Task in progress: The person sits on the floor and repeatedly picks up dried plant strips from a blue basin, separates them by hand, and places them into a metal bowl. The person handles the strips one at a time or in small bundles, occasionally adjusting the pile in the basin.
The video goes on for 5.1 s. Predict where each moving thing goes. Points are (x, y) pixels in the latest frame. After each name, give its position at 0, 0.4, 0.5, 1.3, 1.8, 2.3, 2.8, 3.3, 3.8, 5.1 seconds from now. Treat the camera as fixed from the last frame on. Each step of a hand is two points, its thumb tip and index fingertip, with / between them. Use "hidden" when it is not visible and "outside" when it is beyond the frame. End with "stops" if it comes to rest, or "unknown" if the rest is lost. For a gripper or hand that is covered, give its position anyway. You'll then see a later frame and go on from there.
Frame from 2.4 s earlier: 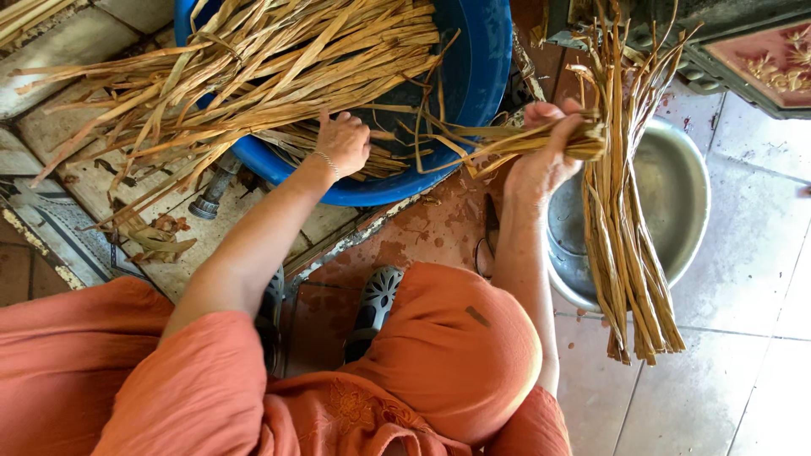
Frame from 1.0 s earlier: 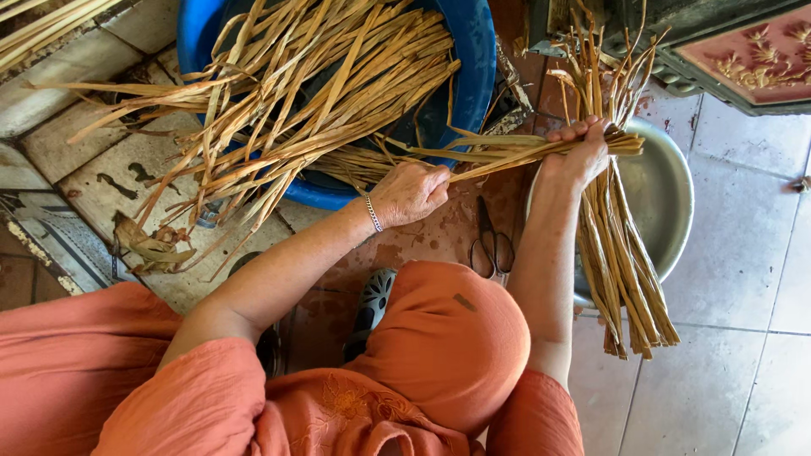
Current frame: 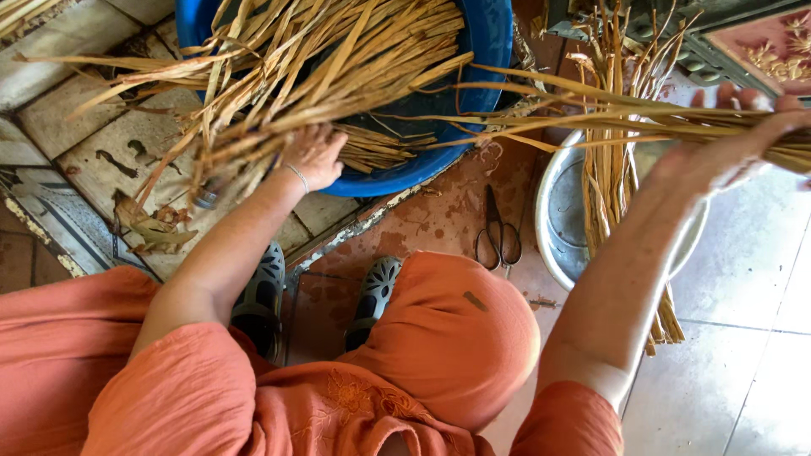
aligned bundle of dried plant strips: (659, 123) (515, 129) (514, 125) (483, 132) (504, 139) (526, 143) (561, 136) (624, 99) (548, 112) (508, 134)
left hand: (339, 163)/(342, 134) (326, 137)/(327, 134) (344, 136)/(349, 126) (469, 118)/(471, 111) (478, 151)/(470, 159) (460, 176)/(449, 183) (441, 199)/(430, 205) (360, 129)/(365, 114) (368, 147)/(373, 137) (478, 144)/(466, 153)
right hand: (804, 117)/(770, 105) (548, 88)/(544, 81) (537, 89)/(545, 75) (496, 94)/(478, 87) (549, 102)/(527, 103) (592, 100)/(572, 98) (642, 114)/(625, 107) (759, 65)/(724, 61) (611, 81)/(603, 71) (553, 95)/(535, 100)

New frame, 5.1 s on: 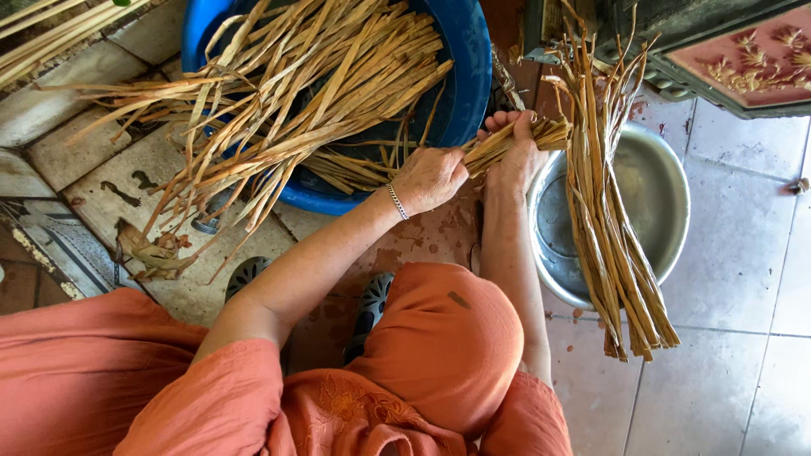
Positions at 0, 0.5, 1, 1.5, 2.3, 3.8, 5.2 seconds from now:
aligned bundle of dried plant strips: (492, 148) (531, 150) (589, 138) (513, 138) (469, 149) (595, 158) (452, 151)
left hand: (463, 159)/(452, 167) (428, 192)/(420, 193) (364, 152)/(363, 144) (364, 176)/(372, 171) (466, 130)/(466, 124) (397, 195)/(389, 196) (350, 179)/(355, 174)
right hand: (532, 111)/(515, 115) (605, 120)/(585, 118) (708, 128)/(686, 119) (548, 101)/(550, 91) (485, 115)/(470, 108) (700, 151)/(695, 143) (459, 127)/(450, 131)

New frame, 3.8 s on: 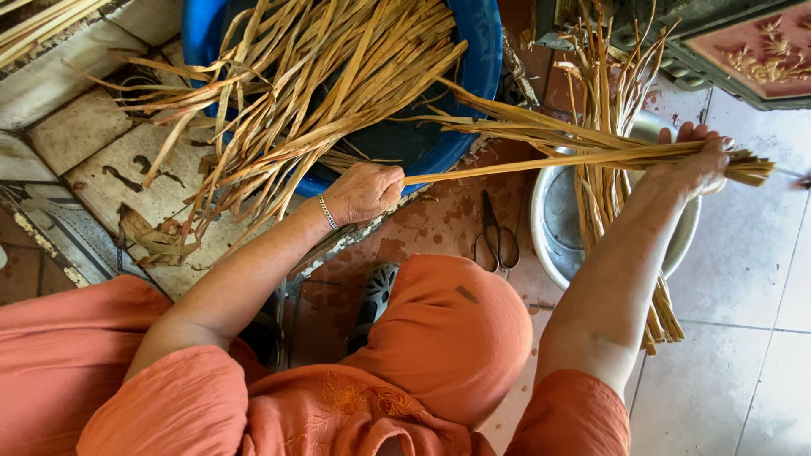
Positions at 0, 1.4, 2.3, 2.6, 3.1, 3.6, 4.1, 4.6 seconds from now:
aligned bundle of dried plant strips: (608, 149) (461, 140) (456, 135) (473, 140) (511, 145) (559, 144) (575, 118) (464, 125)
left hand: (403, 185)/(395, 186) (356, 168)/(360, 163) (451, 120)/(459, 112) (454, 135)/(458, 129) (418, 172)/(411, 178) (390, 179)/(382, 181) (319, 139)/(323, 121) (353, 155)/(358, 150)
right hand: (717, 143)/(712, 135) (468, 116)/(459, 120) (461, 118)/(461, 111) (482, 118)/(481, 117) (577, 119)/(563, 117) (651, 138)/(643, 132) (668, 87)/(642, 90) (459, 110)/(457, 110)

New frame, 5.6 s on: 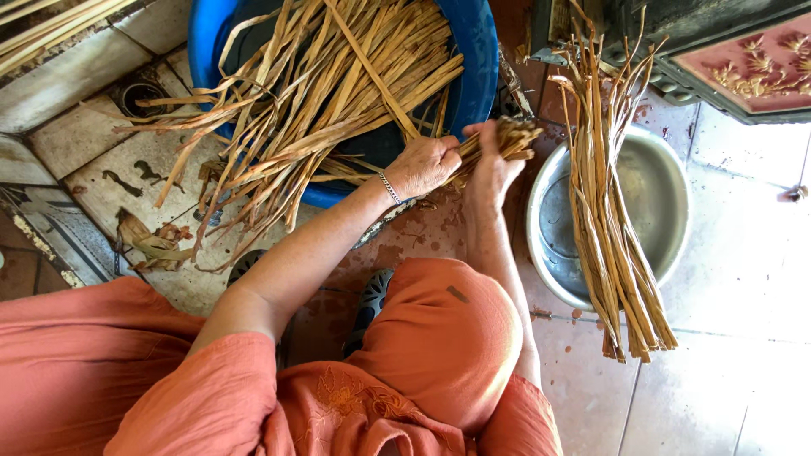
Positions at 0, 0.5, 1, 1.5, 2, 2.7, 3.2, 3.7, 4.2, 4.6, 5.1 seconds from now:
aligned bundle of dried plant strips: (471, 148) (509, 146) (552, 133) (596, 138) (473, 133) (461, 138) (454, 144) (462, 144) (508, 145) (539, 135) (591, 112)
loose pile of dried plant strips: (329, 91) (329, 91) (329, 91) (329, 91) (329, 91) (329, 91) (329, 91) (329, 91) (329, 91) (329, 91) (294, 73)
left hand: (455, 152)/(455, 162) (436, 174)/(432, 180) (418, 185)/(410, 194) (377, 172)/(370, 181) (320, 153)/(323, 145) (366, 155)/(364, 154) (439, 136)/(444, 130) (441, 146)/(437, 157) (405, 180)/(397, 193) (359, 170)/(350, 175) (291, 147)/(289, 139)
right hand: (497, 120)/(490, 130) (573, 102)/(565, 105) (635, 102)/(628, 103) (718, 122)/(702, 119) (489, 116)/(481, 113) (449, 126)/(451, 121) (452, 127)/(450, 120) (480, 116)/(482, 119) (543, 113)/(542, 115) (620, 111)/(616, 111) (691, 79)/(702, 97)

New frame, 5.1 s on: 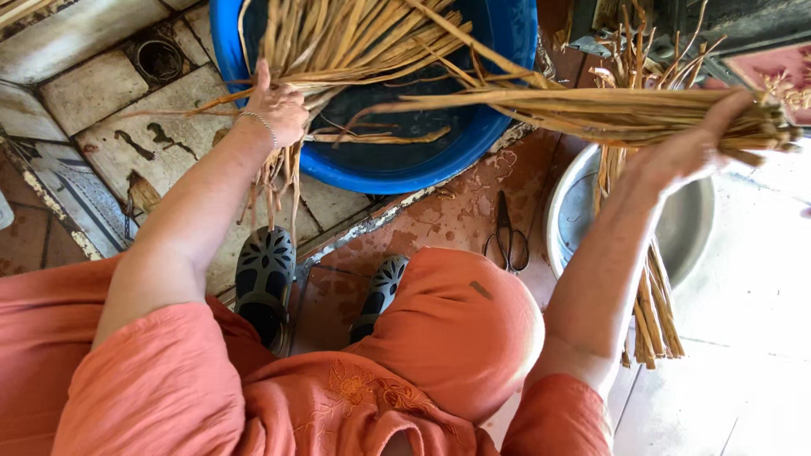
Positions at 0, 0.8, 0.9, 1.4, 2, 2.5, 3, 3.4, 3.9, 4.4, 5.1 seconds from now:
aligned bundle of dried plant strips: (621, 115) (524, 120) (527, 119) (484, 119) (532, 22) (581, 69) (618, 105) (624, 109) (635, 76) (596, 86) (433, 91)
loose pile of dried plant strips: (323, 53) (340, 32) stops
left hand: (303, 128)/(302, 119) (387, 174)/(378, 161) (389, 160)/(378, 157) (458, 84)/(460, 89) outside (524, 82)/(515, 103) (457, 141)/(449, 160) (389, 131)/(384, 147) (441, 151)/(453, 29) (454, 152)/(449, 138) (363, 147)/(361, 127)
right hand: (734, 88)/(740, 108) (551, 95)/(555, 93) (544, 94)/(552, 92) (493, 71)/(487, 59) outside outside (725, 78)/(715, 76) (757, 91)/(745, 82) outside (807, 5)/(777, 10) (474, 74)/(493, 87)

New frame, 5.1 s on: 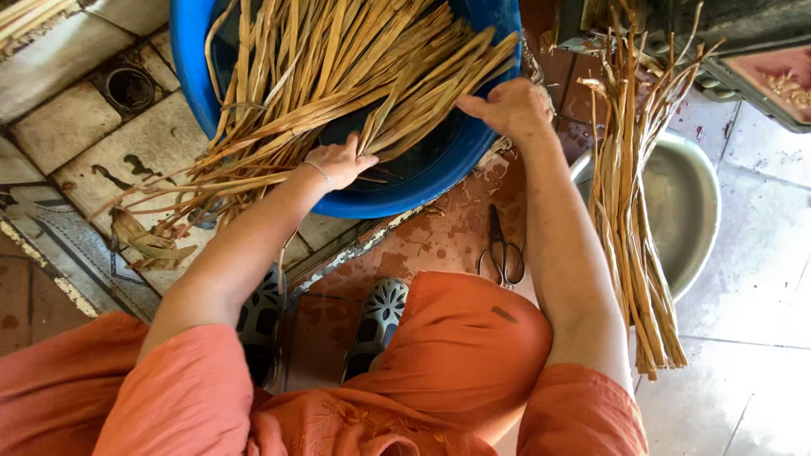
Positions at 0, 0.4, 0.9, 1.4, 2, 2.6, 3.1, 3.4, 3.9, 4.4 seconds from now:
aligned bundle of dried plant strips: (424, 104) (347, 125) (335, 130) (296, 56) (427, 5) (332, 76) (687, 190) (629, 203) (622, 210) (638, 219)
loose pile of dried plant strips: (317, 76) (317, 76) (317, 76) (317, 76) (317, 76) (317, 76) (317, 76) (317, 76) (317, 76) (388, 105)
left hand: (357, 165)/(354, 143) (289, 95)/(287, 84) (327, 163)/(326, 164) (312, 69)/(308, 61) outside (235, 73)/(231, 53) (639, 156)/(741, 140) (411, 135)/(464, 101) (204, 85)/(233, 54) (292, 98)/(292, 80)
right hand: (464, 93)/(484, 101) (445, 131)/(455, 122) (430, 143)/(436, 131) (422, 143)/(451, 57) (404, 111)/(408, 87) (476, 160)/(483, 144) (691, 306)/(710, 304) (639, 324)/(681, 309) (613, 324)/(687, 309) (483, 368)/(489, 376)

